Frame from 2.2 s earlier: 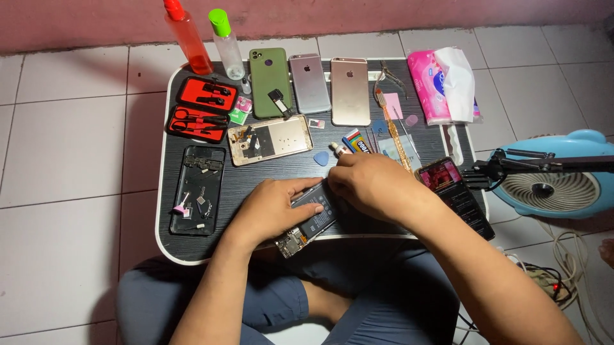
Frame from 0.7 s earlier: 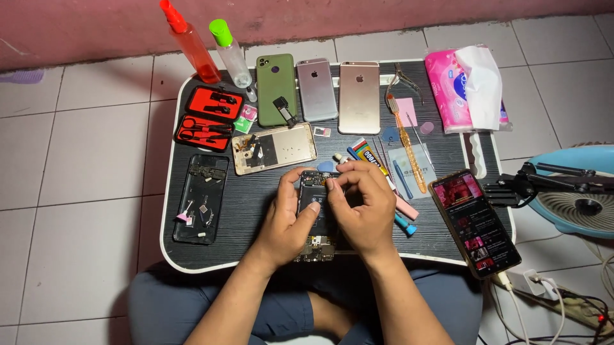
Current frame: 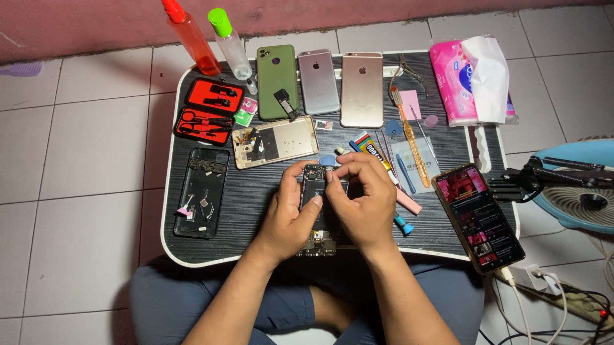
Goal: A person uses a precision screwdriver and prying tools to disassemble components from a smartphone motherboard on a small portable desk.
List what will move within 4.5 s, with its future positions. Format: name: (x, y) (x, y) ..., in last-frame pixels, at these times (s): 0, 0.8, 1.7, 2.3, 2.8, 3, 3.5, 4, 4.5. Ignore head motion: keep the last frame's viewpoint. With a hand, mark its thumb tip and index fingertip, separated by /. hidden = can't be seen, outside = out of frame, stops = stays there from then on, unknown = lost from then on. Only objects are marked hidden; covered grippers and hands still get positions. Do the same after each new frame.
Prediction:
opened smartphone with exposed battery: (318, 210) (319, 209) (319, 209) (318, 210) (313, 208) (296, 204) (294, 201) (284, 201) (284, 201)
blue precision screwdriver: (398, 219) (398, 219) (398, 219) (398, 219) (376, 212) (370, 210) (373, 210) (408, 166) (407, 168)
left hand: (316, 198)/(315, 162) (317, 198)/(316, 161) (318, 200)/(316, 164) (319, 199)/(318, 161) (317, 188)/(319, 155) (302, 189)/(309, 165) (311, 223)/(309, 183) (311, 233)/(305, 198) (314, 235)/(303, 203)
right hand: (331, 172)/(336, 176) (338, 182)/(328, 176) (336, 185)/(333, 181) (332, 181)/(334, 178) (342, 184)/(344, 175) (359, 198)/(360, 193) (373, 209)/(378, 207) (409, 167)/(420, 165) (391, 157)/(398, 158)

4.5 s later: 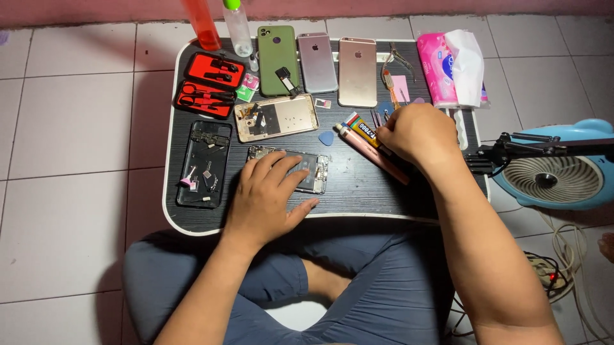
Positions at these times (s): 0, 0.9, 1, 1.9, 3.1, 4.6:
opened smartphone with exposed battery: (288, 170) (286, 171) (287, 170) (288, 173) (320, 189) (304, 170)
pink tweezers: (378, 125) (357, 176) (354, 180) (353, 184) (356, 185) (348, 181)
left hand: (317, 200)/(306, 172) (319, 204)/(313, 175) (319, 204)/(313, 175) (303, 198)/(304, 172) (335, 202)/(319, 173) (314, 192)/(324, 166)
right hand: (383, 133)/(388, 135) (341, 176)/(339, 168) (338, 177)/(337, 167) (337, 180)/(337, 178) (338, 176)/(334, 172) (336, 184)/(331, 180)

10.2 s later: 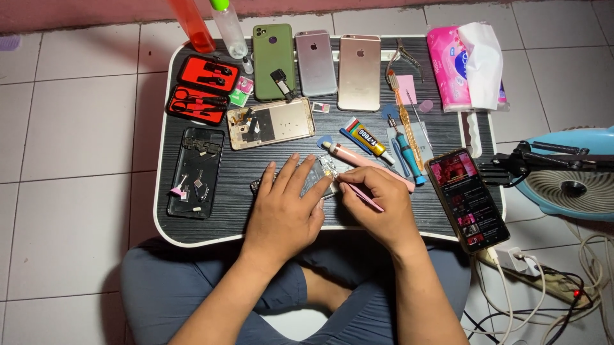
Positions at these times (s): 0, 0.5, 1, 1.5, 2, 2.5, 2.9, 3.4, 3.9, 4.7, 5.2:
pink tweezers: (360, 193) (359, 192) (363, 194) (354, 197) (364, 184) (350, 178) (357, 177) (368, 194) (364, 191) stops
right hand: (341, 185)/(340, 181) (340, 186)/(338, 182) (349, 180)/(344, 179) (346, 196)/(339, 187) (356, 174)/(343, 150) (336, 176)/(331, 167) (348, 176)/(340, 160) (349, 187)/(343, 175) (346, 183)/(346, 181) stops

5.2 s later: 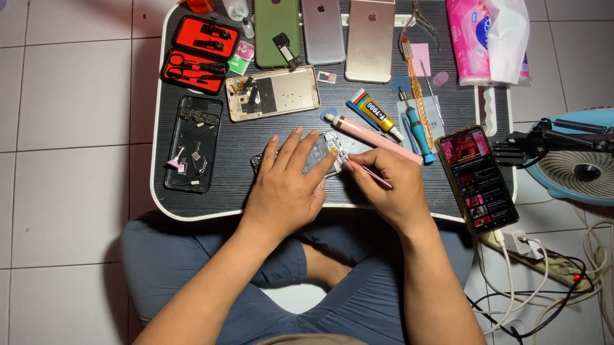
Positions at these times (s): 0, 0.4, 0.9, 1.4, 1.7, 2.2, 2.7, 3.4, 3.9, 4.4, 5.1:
pink tweezers: (368, 171) (370, 166) (368, 168) (368, 167) (368, 166) (367, 169) (367, 170) (366, 170) (363, 169) (359, 176) (417, 163)
right hand: (349, 163)/(349, 161) (351, 157)/(350, 158) (348, 160)/(348, 161) (347, 160)/(346, 161) (347, 160)/(346, 160) (347, 162)/(347, 162) (347, 163)/(347, 162) (348, 162)/(347, 161) (346, 162)/(345, 159) (343, 168)/(340, 164) (403, 148)/(406, 142)

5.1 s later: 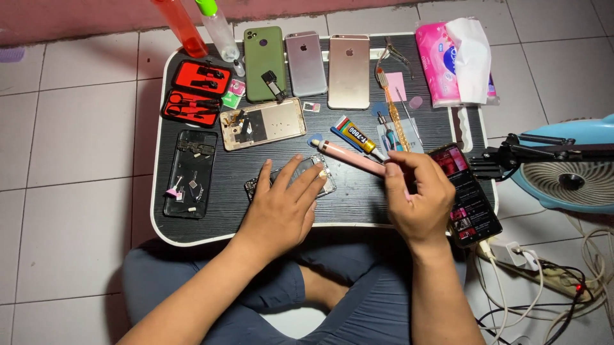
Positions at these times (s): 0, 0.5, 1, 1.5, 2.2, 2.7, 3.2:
pink tweezers: (398, 175) (385, 138) (380, 144) hidden hidden hidden hidden
left hand: (311, 204)/(323, 180) (315, 203)/(324, 180) (315, 202)/(322, 178) (314, 202)/(320, 177) (314, 203)/(321, 170) (304, 215)/(313, 185) (315, 231)/(306, 188)
right hand: (385, 163)/(387, 157) (389, 140)/(384, 132) (330, 177)/(322, 170) (354, 176)/(347, 173) (345, 172)/(335, 174) (357, 168)/(354, 156) (344, 176)/(342, 169)

